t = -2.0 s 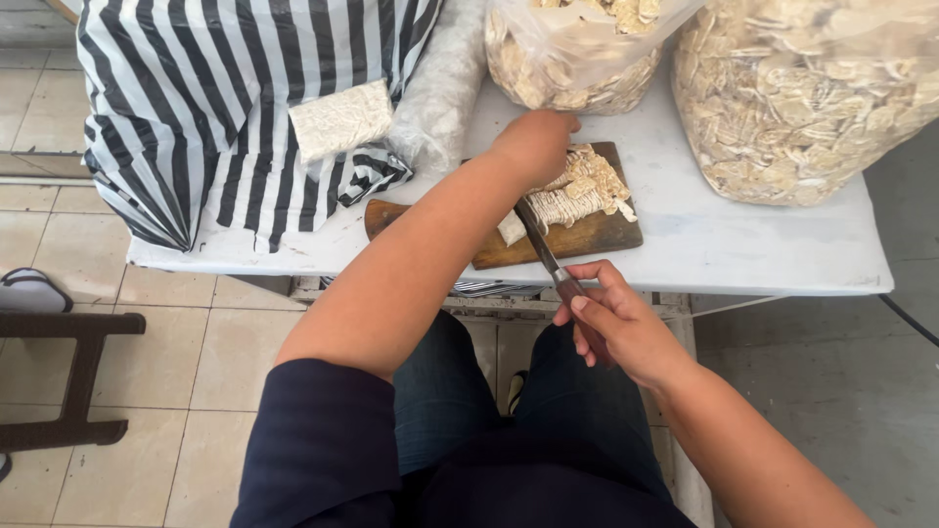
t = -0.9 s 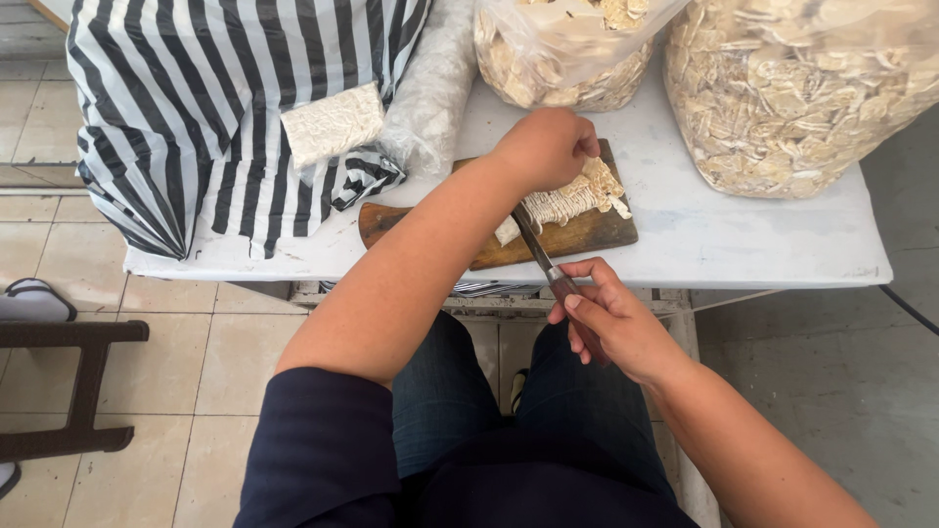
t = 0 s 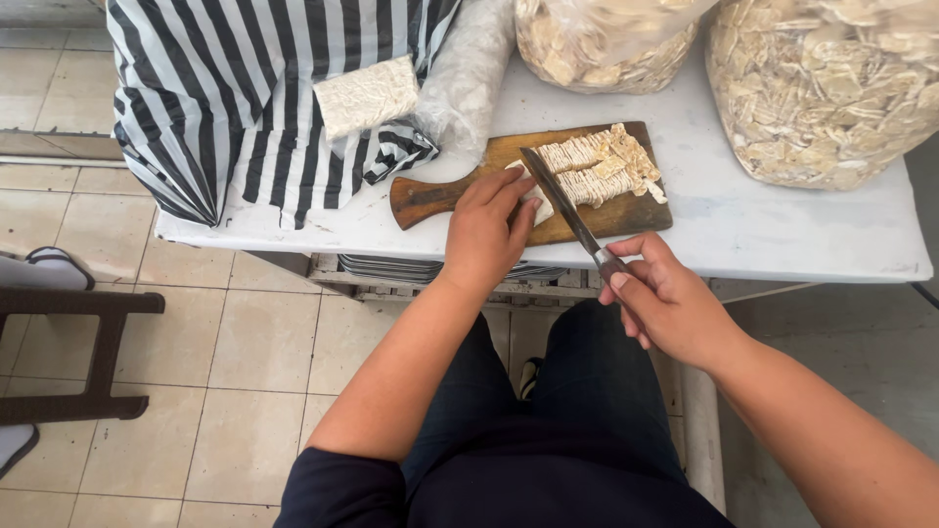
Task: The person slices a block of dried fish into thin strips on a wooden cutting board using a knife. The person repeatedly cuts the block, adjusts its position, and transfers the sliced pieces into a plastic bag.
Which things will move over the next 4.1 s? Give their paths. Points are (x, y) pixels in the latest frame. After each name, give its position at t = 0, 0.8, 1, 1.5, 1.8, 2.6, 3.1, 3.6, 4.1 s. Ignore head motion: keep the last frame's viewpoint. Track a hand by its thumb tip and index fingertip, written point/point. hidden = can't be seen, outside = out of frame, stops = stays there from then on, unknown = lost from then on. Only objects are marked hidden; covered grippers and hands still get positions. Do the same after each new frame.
knife with wooden handle: (588, 243) (582, 242) (573, 232) (605, 274) (594, 251) (571, 236) (615, 287) (596, 256) (571, 236)
right hand: (618, 278)/(609, 256) (611, 281)/(602, 260) (596, 266)/(589, 247) (632, 315)/(623, 290) (618, 284)/(608, 264) (592, 266)/(585, 248) (647, 328)/(625, 302) (623, 295)/(613, 274) (592, 267)/(585, 249)

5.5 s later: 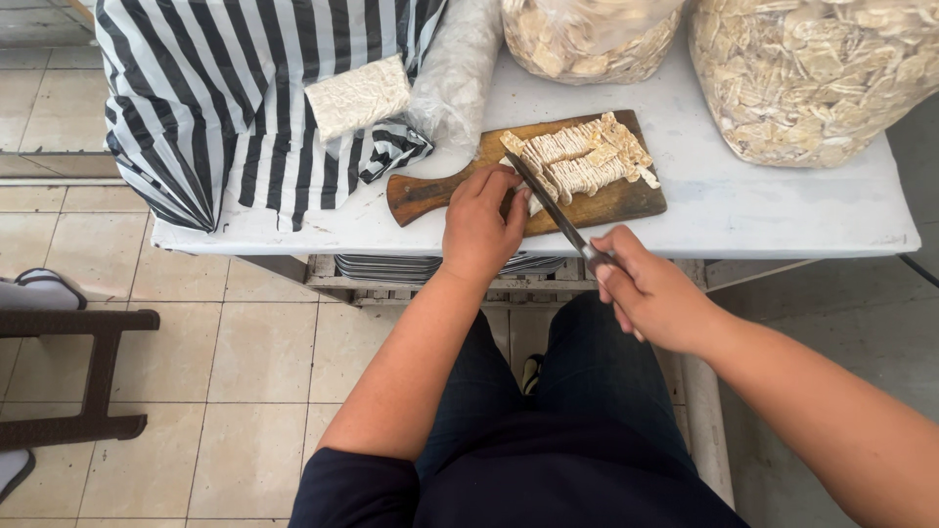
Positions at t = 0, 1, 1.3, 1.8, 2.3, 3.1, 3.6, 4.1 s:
knife with wooden handle: (577, 241) (602, 252) (581, 244) (557, 222) (612, 287) (582, 248) (549, 214) (611, 279)
right hand: (601, 274)/(590, 254) (629, 288)/(617, 270) (606, 278)/(596, 256) (576, 248)/(570, 230) (636, 323)/(620, 301) (607, 279)/(597, 265) (566, 234)/(562, 223) (631, 305)/(619, 287)

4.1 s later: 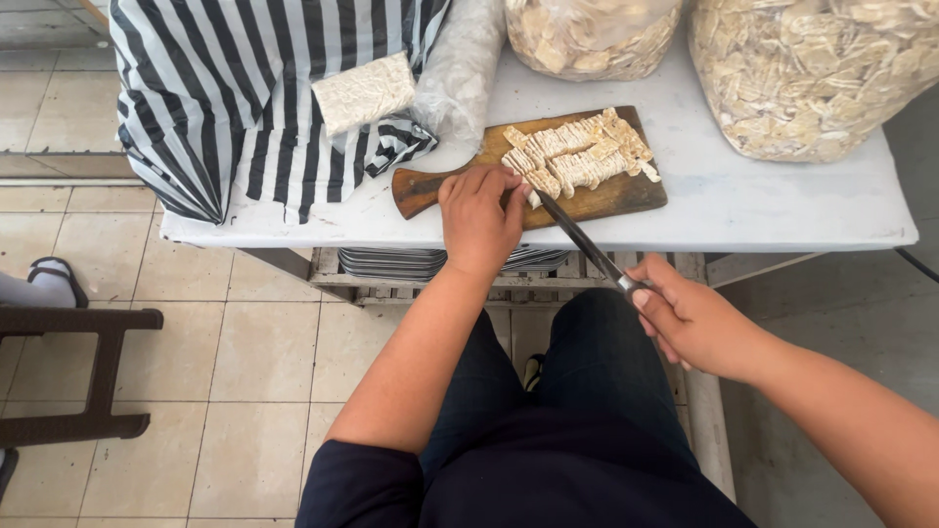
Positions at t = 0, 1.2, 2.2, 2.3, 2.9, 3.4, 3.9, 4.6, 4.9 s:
knife with wooden handle: (612, 271) (568, 226) (624, 272) (618, 261) (603, 254) (595, 250) (629, 280) (609, 260) (594, 251)
left hand: (525, 186)/(515, 182) (521, 188)/(515, 189) (521, 193)/(516, 188) (524, 197)/(516, 188) (524, 196)/(522, 197) stops
right hand: (632, 296)/(620, 280) (587, 250)/(578, 235) (646, 293)/(636, 287) (641, 286)/(630, 277) (627, 281)/(613, 266) (615, 274)/(605, 260) (653, 302)/(640, 290) (632, 284)/(618, 273) (613, 272)/(606, 262)

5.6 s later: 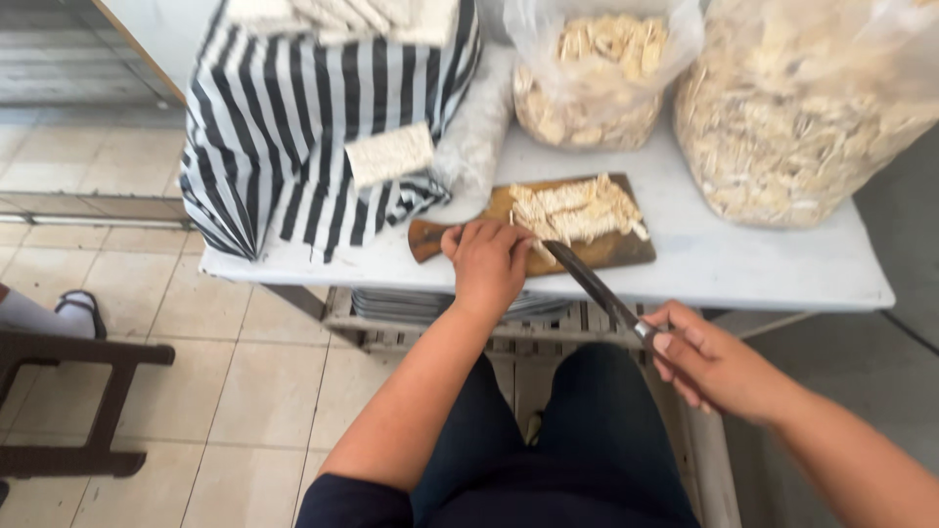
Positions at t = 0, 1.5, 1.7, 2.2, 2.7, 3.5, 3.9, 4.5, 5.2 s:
knife with wooden handle: (627, 318) (669, 312) (683, 312) (745, 282) (790, 264) (717, 141) (611, 37) (615, 32) (637, 27)
wooden cutting board: (555, 226) (558, 221) (556, 221) (574, 222) (538, 12) (588, 9) (562, 3) (562, 1) outside
pile of thin sliced strips: (577, 211) (580, 207) (578, 209) (602, 204) outside outside outside outside outside
left hand: (525, 244)/(525, 239) (471, 251)/(464, 215) (470, 246)/(461, 217) (492, 254)/(475, 219) (447, 75)/(406, 29) (505, 14)/outside outside outside outside
right hand: (654, 338)/(641, 336) (698, 348)/(683, 328) (713, 345)/(697, 325) (772, 319)/(757, 300) (820, 308)/(805, 283) (745, 176)/(733, 157) (637, 58)/(628, 55) (640, 48)/(631, 45) (655, 42)/(651, 40)

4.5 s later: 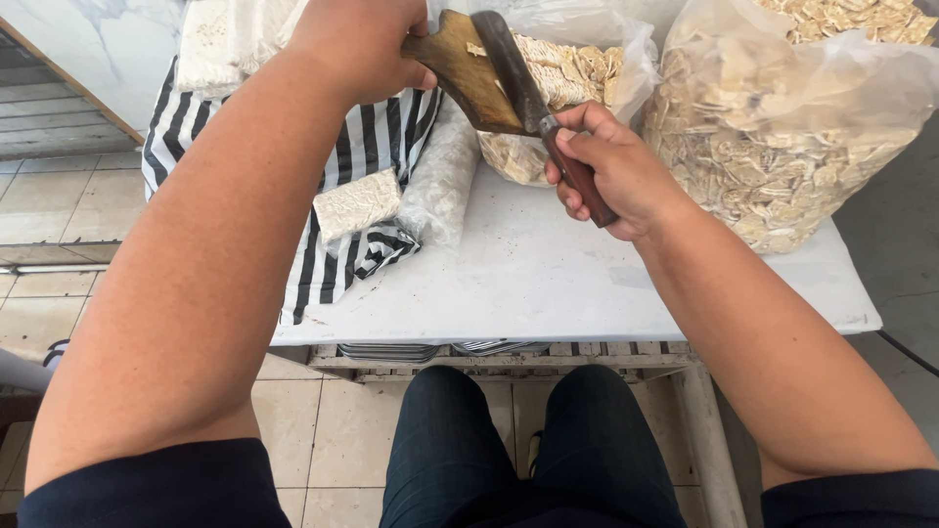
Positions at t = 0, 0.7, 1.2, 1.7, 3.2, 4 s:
knife with wooden handle: (540, 117) (566, 103) (565, 96) (579, 107) (587, 286) (594, 280)
wooden cutting board: (491, 76) (477, 57) (438, 48) (414, 57) (527, 276) (527, 276)
pile of thin sliced strips: (558, 75) (579, 72) hidden hidden hidden hidden
left hand: (427, 82)/(414, 35) (409, 65)/(389, 20) (352, 41)/(310, 11) (310, 76)/(272, 32) (542, 75)/(558, 48) (556, 48)/(562, 40)
right hand: (566, 134)/(558, 128) (585, 117)/(582, 114) (580, 109)/(581, 107) (594, 119)/(595, 118) (612, 311)/(601, 293) (615, 304)/(606, 294)

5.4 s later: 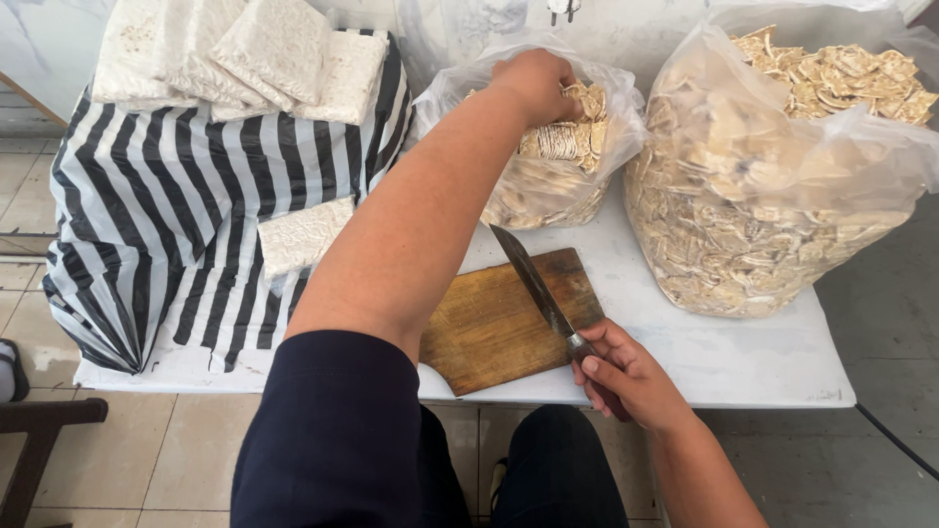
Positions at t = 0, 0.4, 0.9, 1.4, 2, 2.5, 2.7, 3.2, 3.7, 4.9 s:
white rectangular block: (307, 236) (307, 236) (307, 236) (307, 236) (307, 236) (307, 236) (307, 236) (307, 236) (307, 236) (258, 306)
smaller clear plastic bag of slices: (538, 141) (538, 141) (538, 141) (538, 141) (538, 141) (538, 141) (538, 141) (546, 125) hidden (527, 164)
left hand: (573, 115)/(567, 83) (556, 106)/(554, 78) (556, 129)/(555, 107) (560, 123)/(575, 84) (552, 73)/(563, 70) (545, 137)/(545, 93) (539, 71)/(524, 49) (459, 53)/(450, 36) unknown

